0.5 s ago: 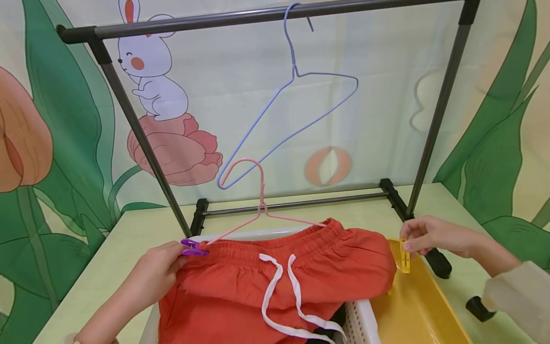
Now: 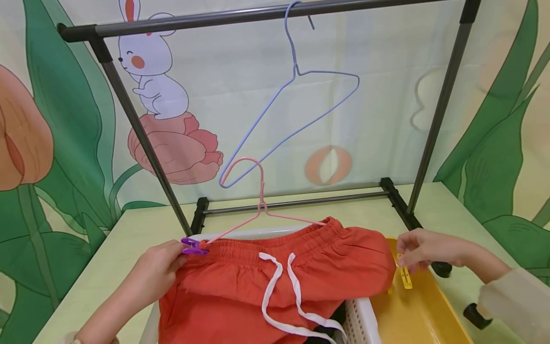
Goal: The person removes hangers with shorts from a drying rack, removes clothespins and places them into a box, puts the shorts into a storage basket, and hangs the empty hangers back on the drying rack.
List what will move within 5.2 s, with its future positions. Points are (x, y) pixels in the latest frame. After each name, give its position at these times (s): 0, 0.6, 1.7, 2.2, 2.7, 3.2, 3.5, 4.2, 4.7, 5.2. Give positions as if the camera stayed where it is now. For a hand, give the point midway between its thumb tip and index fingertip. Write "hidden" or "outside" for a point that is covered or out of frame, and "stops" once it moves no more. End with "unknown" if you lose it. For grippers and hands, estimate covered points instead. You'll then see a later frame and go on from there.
yellow clothespin: (404, 273) (403, 288) (409, 313) (411, 319) (414, 322) (416, 321) (414, 319) stops
right hand: (380, 250) (378, 264) (376, 286) (374, 290) (374, 294) (373, 295) (373, 293) (374, 285) (371, 281) (367, 274)

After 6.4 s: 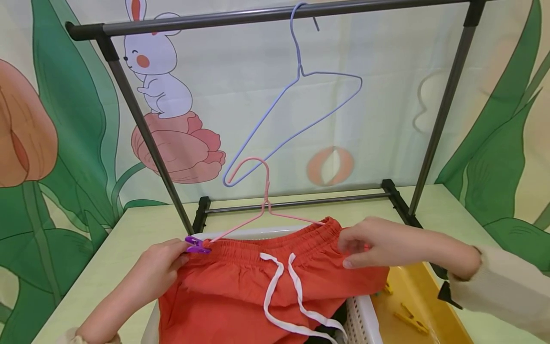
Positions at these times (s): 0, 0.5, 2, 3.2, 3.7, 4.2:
purple clothespin: (198, 247) (198, 245) (202, 239) stops
right hand: (330, 254) (307, 249) (242, 238) (203, 231) (199, 232) (198, 230)

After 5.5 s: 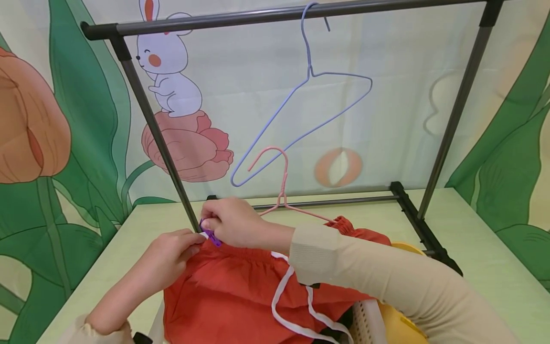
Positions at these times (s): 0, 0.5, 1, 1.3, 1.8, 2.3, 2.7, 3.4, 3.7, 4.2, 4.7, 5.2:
purple clothespin: (211, 234) (211, 231) (212, 226) (214, 221) (216, 218) (220, 220) (226, 223) (244, 239) (254, 245) (269, 248) (286, 250) (307, 250)
right hand: (207, 219) (208, 214) (209, 209) (211, 205) (214, 204) (216, 210) (222, 213) (236, 227) (244, 231) (258, 234) (272, 236) (290, 234)

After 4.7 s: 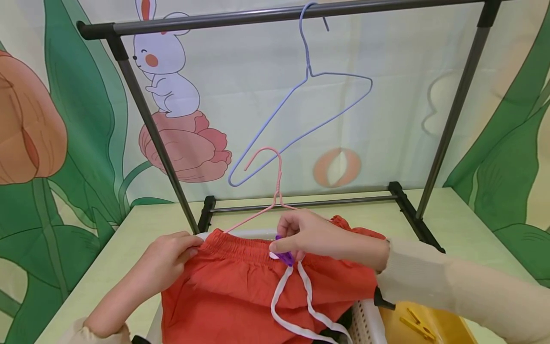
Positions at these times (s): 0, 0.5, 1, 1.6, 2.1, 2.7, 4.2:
purple clothespin: (284, 251) (306, 251) (327, 253) (351, 259) (370, 266) (391, 280) (410, 290)
right hand: (270, 237) (288, 235) (307, 237) (330, 241) (346, 247) (363, 260) (376, 273)

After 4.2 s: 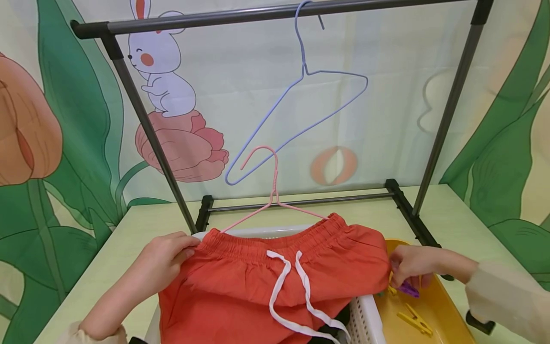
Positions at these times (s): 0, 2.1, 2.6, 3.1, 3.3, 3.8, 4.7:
purple clothespin: (407, 287) (412, 298) stops
right hand: (373, 270) (379, 277) (376, 256) (366, 233) (361, 221) (348, 215) (329, 218)

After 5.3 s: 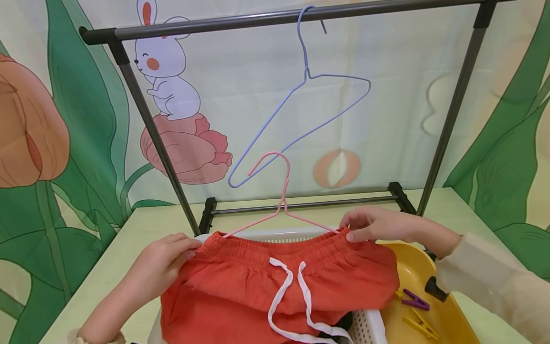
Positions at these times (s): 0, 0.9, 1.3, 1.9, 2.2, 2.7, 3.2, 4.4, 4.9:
pink wire hanger: (283, 209) (278, 209) (276, 209) (275, 204) (274, 204) (272, 204) (271, 204) (254, 213) (249, 210)
left hand: (203, 242) (203, 246) (206, 248) (209, 243) (214, 239) (220, 235) (223, 233) (236, 223) (232, 219)
right hand: (331, 231) (330, 233) (330, 230) (331, 226) (332, 224) (331, 224) (331, 223) (321, 225) (316, 223)

